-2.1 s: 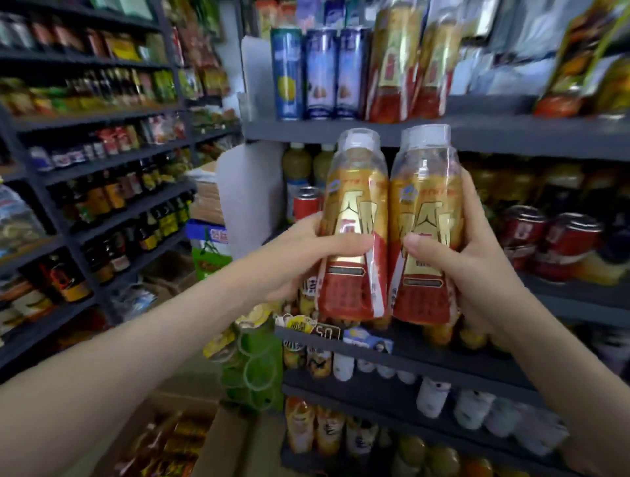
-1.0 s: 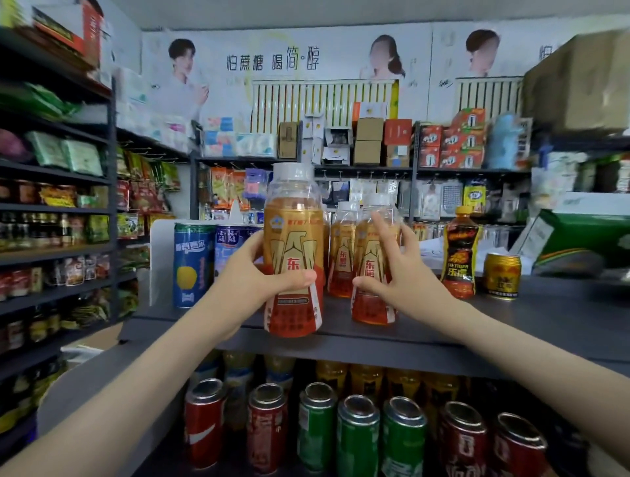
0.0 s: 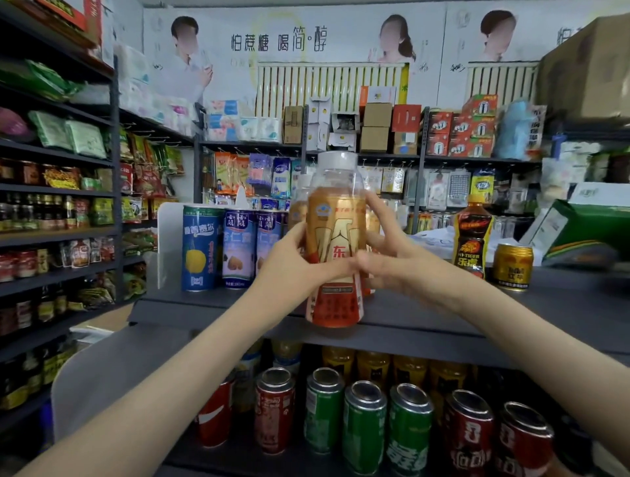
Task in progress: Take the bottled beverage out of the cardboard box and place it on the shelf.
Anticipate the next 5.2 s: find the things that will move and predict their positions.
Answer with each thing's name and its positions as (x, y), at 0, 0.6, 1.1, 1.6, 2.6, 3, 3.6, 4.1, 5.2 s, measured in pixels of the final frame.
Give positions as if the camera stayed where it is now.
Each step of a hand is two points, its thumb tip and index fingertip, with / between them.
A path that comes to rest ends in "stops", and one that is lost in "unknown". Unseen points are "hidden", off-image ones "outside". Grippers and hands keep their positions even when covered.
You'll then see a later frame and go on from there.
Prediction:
gold and red energy drink bottle: (336, 244) (364, 251) (357, 246) (355, 245) hidden hidden hidden hidden hidden
left hand: (362, 265)/(341, 228) (341, 245)/(326, 203) (326, 270)/(301, 206) (326, 271)/(301, 206) outside unknown
right hand: (348, 257)/(359, 188) (362, 279)/(385, 186) (340, 283)/(360, 208) (336, 284)/(350, 213) outside outside outside outside outside

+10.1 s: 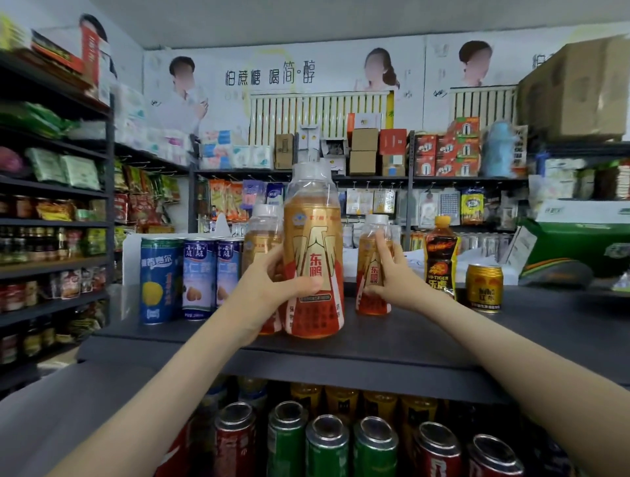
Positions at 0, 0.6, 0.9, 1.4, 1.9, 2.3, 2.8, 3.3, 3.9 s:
gold and red energy drink bottle: (313, 254) (323, 256) (283, 258) (281, 260) (282, 261) (283, 262) (325, 262) (374, 278) (359, 268)
gold and red energy drink bottle: (374, 268) (377, 266) (363, 264) (360, 263) (357, 262) (361, 262) (363, 272) hidden hidden
left hand: (323, 287)/(319, 251) (333, 291)/(325, 256) (291, 290)/(289, 259) (288, 292)/(287, 262) (291, 291)/(290, 264) (293, 291)/(288, 263) (336, 296)/(330, 263) (345, 260)/(326, 212) (331, 310)/(328, 242)
right hand: (363, 285)/(378, 224) (355, 298)/(367, 237) (361, 292)/(358, 235) (352, 291)/(352, 234) (350, 289)/(352, 234) (359, 290)/(354, 236) (356, 230)/(367, 192) (363, 282)/(388, 210) (346, 295)/(361, 227)

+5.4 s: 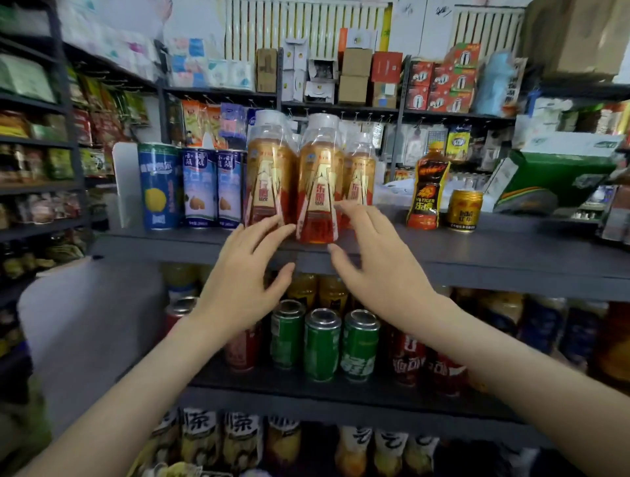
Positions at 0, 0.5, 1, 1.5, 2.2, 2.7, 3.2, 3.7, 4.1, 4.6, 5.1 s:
gold and red energy drink bottle: hidden hidden outside outside outside outside outside outside outside outside (321, 395)
left hand: (292, 261)/(292, 223) outside outside outside outside outside outside outside outside outside (323, 375)/(353, 319)
right hand: (330, 243)/(334, 197) outside outside outside outside outside outside outside outside outside outside

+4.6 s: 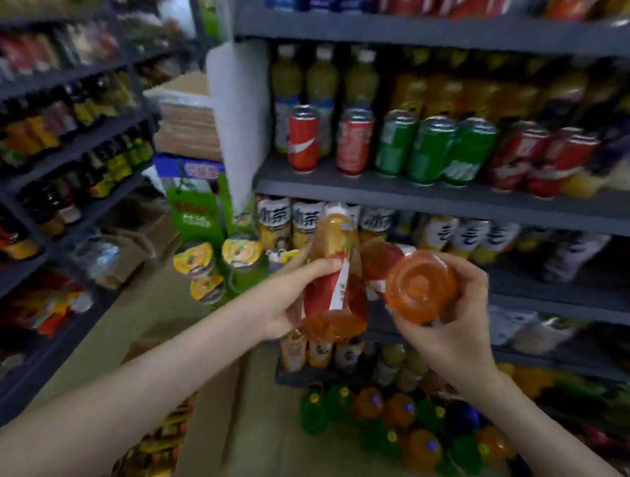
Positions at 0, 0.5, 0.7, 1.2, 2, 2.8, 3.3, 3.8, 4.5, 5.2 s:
gold and red energy drink bottle: (335, 275) outside outside outside outside outside outside outside stops
gold and red energy drink bottle: (406, 279) outside outside outside outside outside outside outside outside outside
left hand: (343, 264)/(334, 243) (586, 61)/(579, 42) outside outside outside outside outside outside outside outside
right hand: (386, 313)/(434, 252) outside outside outside outside outside outside outside outside outside

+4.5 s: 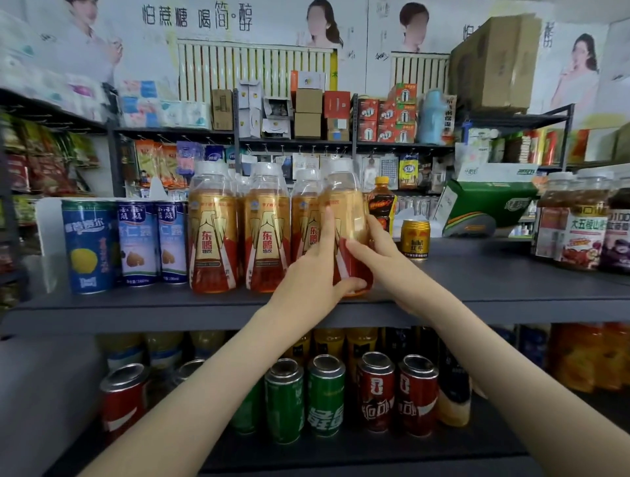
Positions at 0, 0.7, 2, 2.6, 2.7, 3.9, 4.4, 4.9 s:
gold and red energy drink bottle: (345, 231) (328, 230) (309, 227) (306, 228) (306, 228) hidden hidden hidden
left hand: (368, 277)/(327, 202) (294, 271)/(294, 216) (282, 272)/(274, 209) (267, 287)/(261, 257) (266, 310)/(264, 284) outside unknown
right hand: (341, 242)/(348, 215) (320, 273)/(340, 203) (291, 274)/(316, 200) (302, 295)/(308, 266) (297, 315)/(301, 288) outside outside outside

